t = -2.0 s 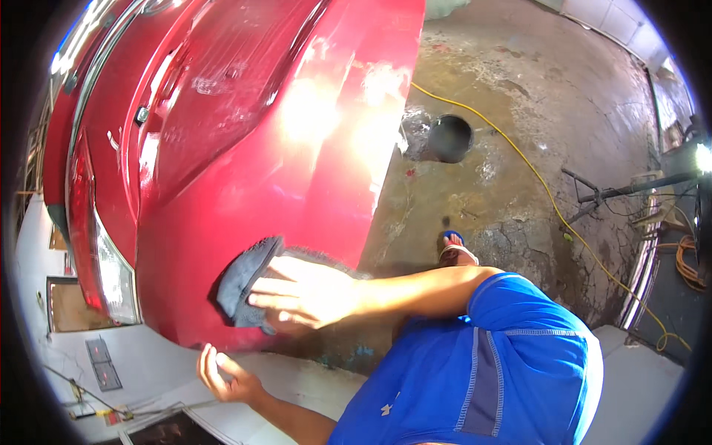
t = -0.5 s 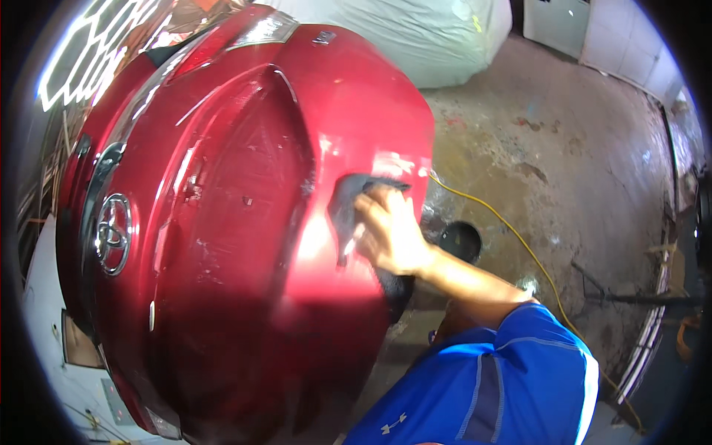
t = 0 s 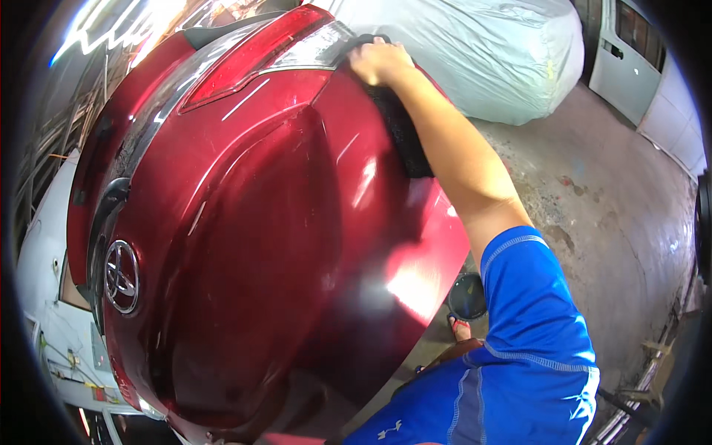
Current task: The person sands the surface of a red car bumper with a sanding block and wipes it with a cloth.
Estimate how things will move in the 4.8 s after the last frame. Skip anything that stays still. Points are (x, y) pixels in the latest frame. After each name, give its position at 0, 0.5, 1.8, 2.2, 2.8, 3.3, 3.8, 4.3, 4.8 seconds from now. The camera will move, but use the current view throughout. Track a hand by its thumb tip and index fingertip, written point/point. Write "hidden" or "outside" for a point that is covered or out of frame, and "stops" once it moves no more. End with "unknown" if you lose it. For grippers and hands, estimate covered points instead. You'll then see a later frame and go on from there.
dark gray cloth: (395, 111) (394, 109) (340, 201) (238, 353) (312, 231) (293, 378) (221, 421) (242, 353) (299, 255)
left hand: outside (199, 444)/outside outside (225, 443)/(222, 441) (229, 441)/(223, 440) outside outside outside outside
right hand: (346, 59)/(356, 59) (365, 72)/(347, 63) (278, 185)/(289, 142) (210, 421)/(197, 404) (268, 201)/(253, 170) (278, 397)/(266, 363) (230, 426)/(211, 408) (213, 370)/(189, 351) (260, 246)/(253, 189)

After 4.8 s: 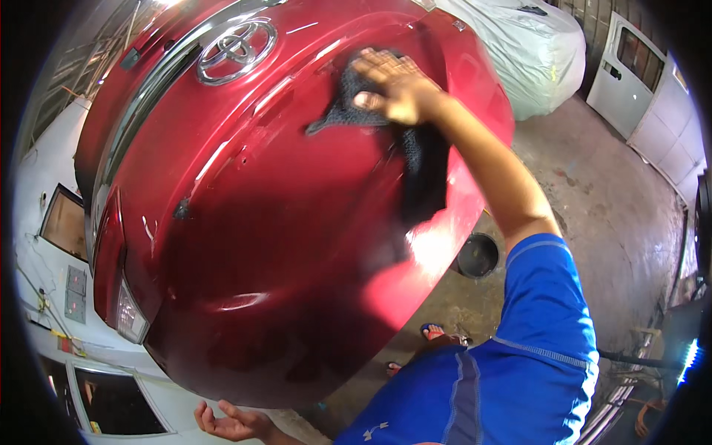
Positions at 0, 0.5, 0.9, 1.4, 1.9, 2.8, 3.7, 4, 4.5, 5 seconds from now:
dark gray cloth: (384, 122) (407, 124) (302, 282) (270, 350) (408, 249) (486, 156) (232, 335) (267, 288) (258, 338) (454, 172)
left hand: (217, 405)/(206, 409) (250, 394)/(238, 398) (234, 391)/(222, 394) (220, 398)/(208, 399) (221, 394)/(197, 386) (201, 339)/(172, 326) (193, 395)/(190, 388) (187, 416)/(179, 409) (242, 404)/(222, 395) (246, 425)/(231, 420)
right hand: (356, 102)/(355, 64) (396, 125)/(410, 89) (302, 311)/(277, 268) (255, 383)/(221, 366) (411, 265)/(409, 216) (485, 146)/(489, 113) (209, 379)/(179, 353) (211, 262)/(209, 203) (219, 375)/(192, 359) (433, 172)/(456, 151)

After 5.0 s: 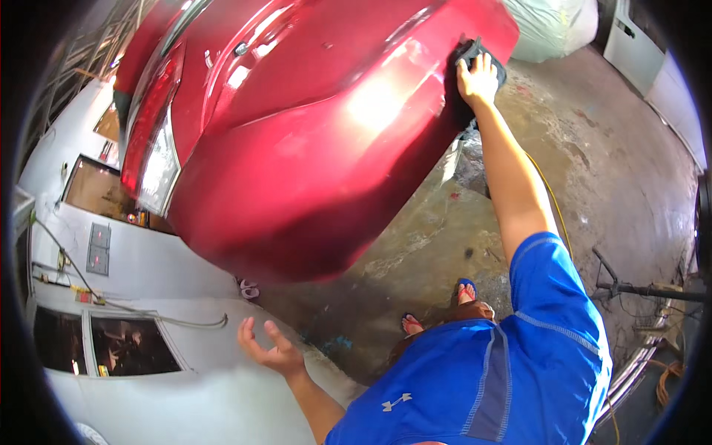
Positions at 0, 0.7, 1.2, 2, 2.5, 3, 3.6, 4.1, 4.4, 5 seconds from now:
dark gray cloth: (473, 67) (289, 137) (296, 242) (466, 15) (505, 44) (429, 106) (335, 292) (404, 301) (464, 303) (535, 305)
left hand: (267, 323)/(251, 318) (246, 311)/(231, 306) (219, 284)/(208, 278) (163, 262)/(165, 275) (162, 295)/(159, 293) (156, 261)/(157, 267) (316, 295)/(313, 281) (412, 307)/(401, 331) (422, 310)/(392, 306) (534, 329)/(535, 295)
right hand: (455, 65)/(473, 52) (236, 155)/(234, 111) (313, 276)/(279, 264) outside (491, 18)/(491, 11) (415, 144)/(423, 123) (337, 316)/(327, 308) (426, 342)/(413, 323) (496, 309)/(484, 282) (554, 288)/(548, 266)

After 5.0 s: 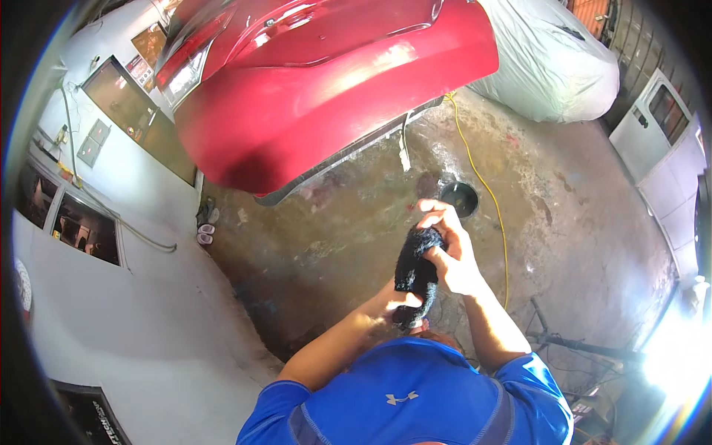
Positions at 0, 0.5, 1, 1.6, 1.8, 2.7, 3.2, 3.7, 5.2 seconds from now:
dark gray cloth: (417, 273) (379, 276) (395, 278) (409, 277) (396, 288) (431, 265) (427, 252) (392, 261) (275, 45)
left hand: (416, 302)/(429, 276) (374, 282)/(374, 272) (387, 299)/(389, 286) (411, 265)/(415, 280) (410, 299)/(406, 306) (437, 257)/(443, 255) (422, 234)/(429, 228) (368, 270)/(367, 262) outside
right hand: (432, 252)/(426, 226) (404, 270)/(400, 256) (403, 288)/(405, 268) (408, 267)/(420, 245) (410, 285)/(410, 265) (416, 291)/(422, 287) (418, 270)/(420, 267) (412, 265)/(411, 254) (336, 215)/(334, 206)

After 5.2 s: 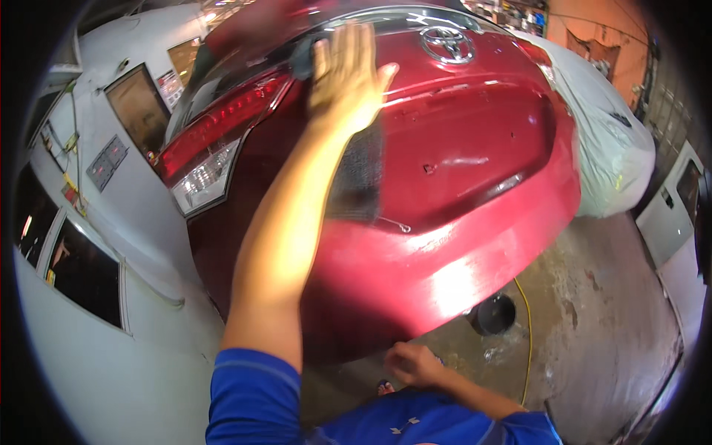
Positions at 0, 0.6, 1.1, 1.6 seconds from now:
dark gray cloth: (347, 145) (340, 161) (443, 103) (536, 68)
left hand: (398, 70)/(368, 26) (332, 104)/(287, 69) (485, 66)/(465, 26) (551, 95)/(545, 72)
right hand: (392, 369)/(391, 361) (440, 346)/(439, 340) (446, 342)/(445, 335) (519, 329)/(524, 325)

